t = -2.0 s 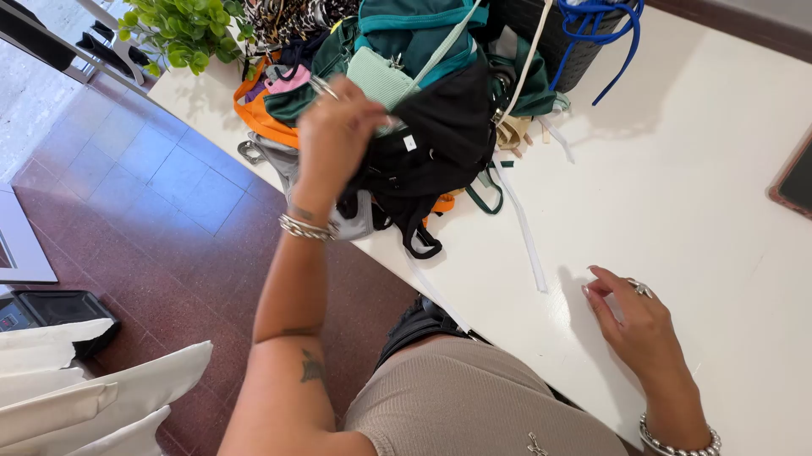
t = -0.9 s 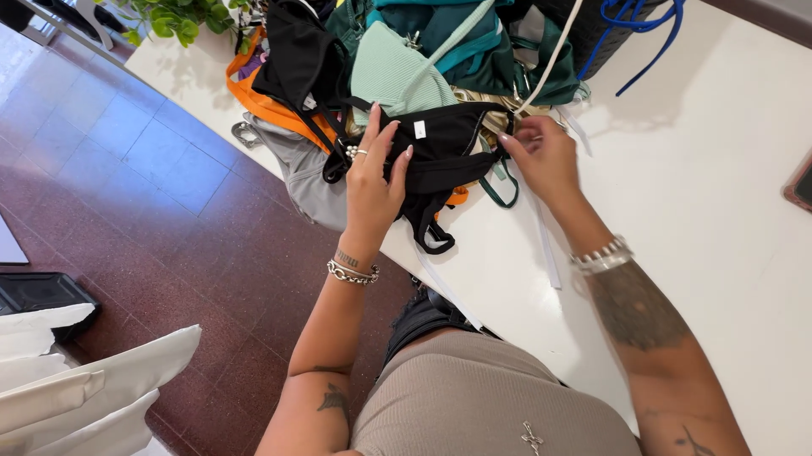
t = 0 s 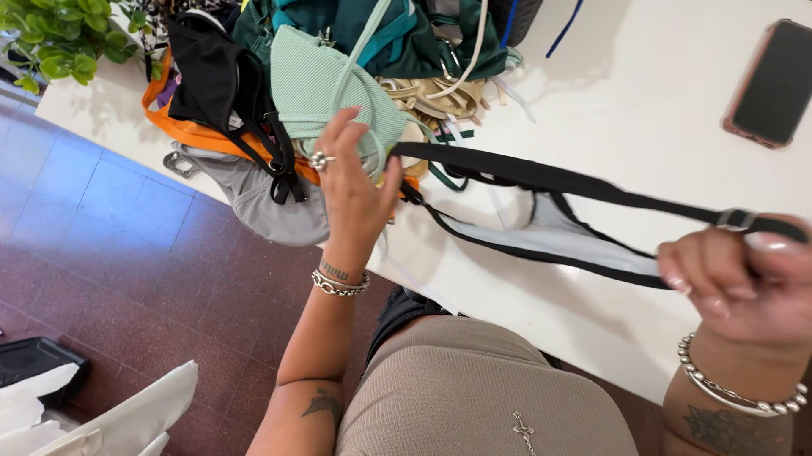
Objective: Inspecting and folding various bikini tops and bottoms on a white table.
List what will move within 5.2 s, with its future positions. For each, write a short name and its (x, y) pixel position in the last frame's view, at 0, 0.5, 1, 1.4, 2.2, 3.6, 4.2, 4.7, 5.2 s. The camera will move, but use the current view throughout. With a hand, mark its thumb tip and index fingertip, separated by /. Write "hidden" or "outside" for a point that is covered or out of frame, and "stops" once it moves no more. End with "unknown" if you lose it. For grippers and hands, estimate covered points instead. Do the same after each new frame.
black bikini bottom: (552, 215) (615, 224) (630, 229) (559, 222) (694, 134) (619, 211) (608, 198) (616, 212) (611, 218)
left hand: (390, 154)/(373, 136) (468, 166)/(467, 146) (475, 178)/(482, 152) (424, 144)/(418, 84) (523, 84)/(523, 72) (623, 231)/(646, 213) (585, 251)/(611, 241) (558, 262)/(596, 227) (572, 231)/(575, 228)

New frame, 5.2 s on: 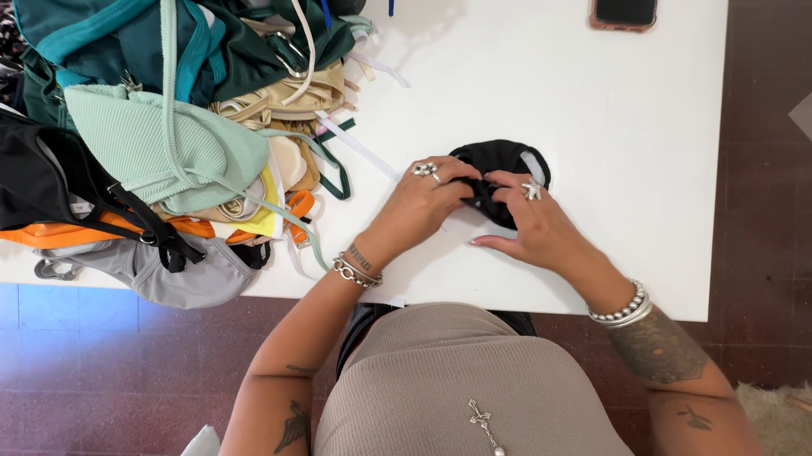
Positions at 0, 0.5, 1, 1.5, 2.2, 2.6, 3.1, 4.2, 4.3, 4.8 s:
black bikini bottom: (501, 171) (634, 149) (629, 136) stops
black bikini top: (53, 172) (53, 172) (34, 173) outside (278, 127) (445, 124) (456, 200) (455, 135) (465, 139) (479, 200)
left hand: (468, 200)/(470, 195) (414, 224)/(415, 208) (65, 219)/(16, 216) outside outside/(91, 18) (386, 169)/(434, 116) (457, 191)/(395, 103) (422, 114)/(402, 107) (444, 127)/(438, 95) (468, 214)/(487, 177)
right hand: (477, 236)/(495, 203) (639, 124)/(648, 94) unknown

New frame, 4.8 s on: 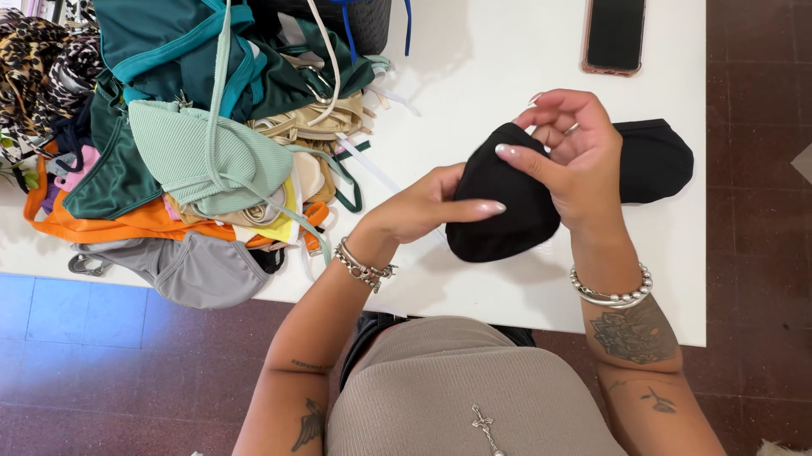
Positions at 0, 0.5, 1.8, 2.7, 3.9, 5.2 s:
black bikini top: (504, 196) (463, 157) (554, 135) (610, 182) (620, 175) (620, 175)
left hand: (493, 210)/(510, 179) (431, 138)/(443, 94) (545, 107)/(554, 92) (592, 163)/(585, 127) (307, 225)/(309, 218) (297, 222)/(297, 222)
right hand: (505, 149)/(543, 102) (541, 250)/(499, 206) (543, 260)/(504, 198) (573, 195)/(589, 169) unknown

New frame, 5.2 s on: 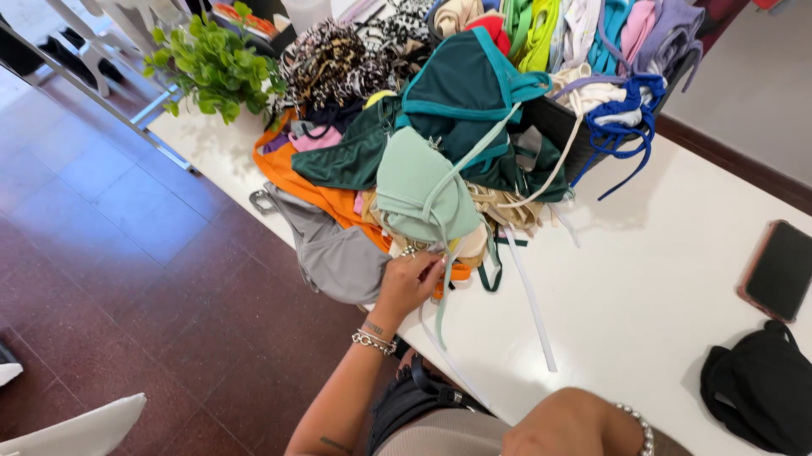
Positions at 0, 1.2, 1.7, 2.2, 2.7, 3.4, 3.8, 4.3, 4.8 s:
teal bikini bottom: hidden (644, 356) (643, 376) (649, 311) outside (609, 334) (598, 309) stops
left hand: (444, 263)/(442, 263) (544, 325)/(545, 311) (621, 350)/(622, 326) (587, 263)/(599, 239) outside (563, 237)/(558, 240) (490, 297)/(506, 303) (523, 337)/(511, 293) (497, 319)/(500, 303)
right hand: outside (705, 281)/(705, 287) (676, 379)/(686, 332) (790, 359)/(806, 353) outside outside (648, 431)/(645, 410) (624, 404)/(654, 371) (641, 406)/(661, 375)

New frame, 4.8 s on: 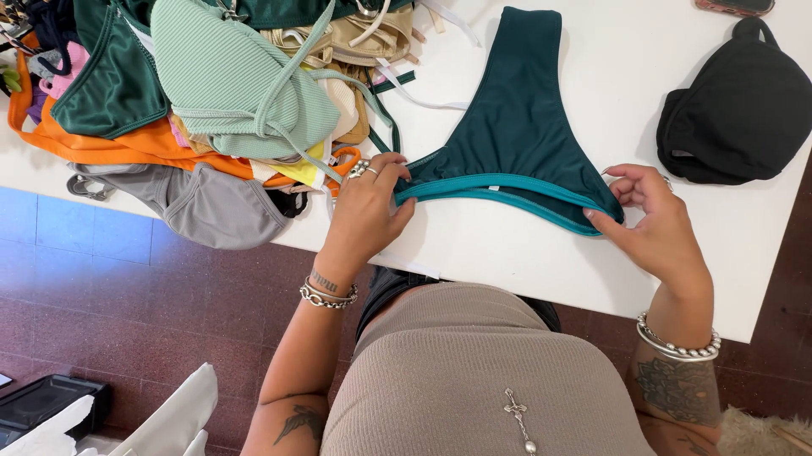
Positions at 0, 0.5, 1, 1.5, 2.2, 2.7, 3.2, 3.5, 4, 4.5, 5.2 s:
teal bikini bottom: (514, 139) (510, 139) (536, 161) (570, 217) (573, 149) (574, 130) (572, 126) (568, 125) (555, 121) (574, 99) (636, 72)
left hand: (410, 200)/(404, 181) (385, 177)/(384, 169) (411, 168)/(399, 127) (362, 220)/(340, 181) (427, 86)/(454, 63) (567, 207)/(581, 155) (563, 213)/(583, 166) (524, 178)/(527, 162) (547, 178)/(536, 129) (534, 103)/(537, 97) outside
right hand: (592, 217)/(608, 174) (627, 203)/(664, 163) (721, 179)/(723, 155) (775, 259)/outside (690, 122)/(723, 108) (525, 224)/(529, 181) (566, 234)/(555, 230) (574, 160)/(573, 123) (539, 129)/(576, 72) (567, 112)/(622, 45) (605, 55)/outside

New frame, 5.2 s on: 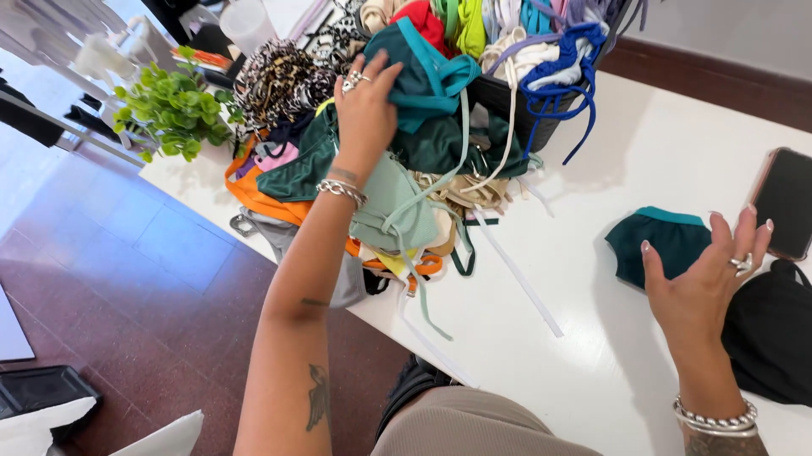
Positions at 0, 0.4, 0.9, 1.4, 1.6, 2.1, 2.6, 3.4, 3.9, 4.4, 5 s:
teal bikini top: (419, 73) (407, 16) (618, 160) (658, 224) (674, 232) (648, 318) (585, 343) (549, 430) outside outside (523, 449)
left hand: (376, 104)/(399, 66) outside (612, 64)/(678, 95) (660, 159)/(682, 157) (664, 137)/(676, 147) (513, 236)/(527, 240) (511, 347)/(521, 318) (440, 365)/(431, 359) (463, 418)/(448, 406) (429, 450)/(448, 407) (383, 427)/(462, 407)
right hand: (649, 247)/(713, 216) (644, 242)/(716, 203) (687, 182)/(745, 101) outside/(771, 218) (597, 330)/(607, 230) (807, 409)/outside (663, 409)/(669, 392) outside outside outside outside

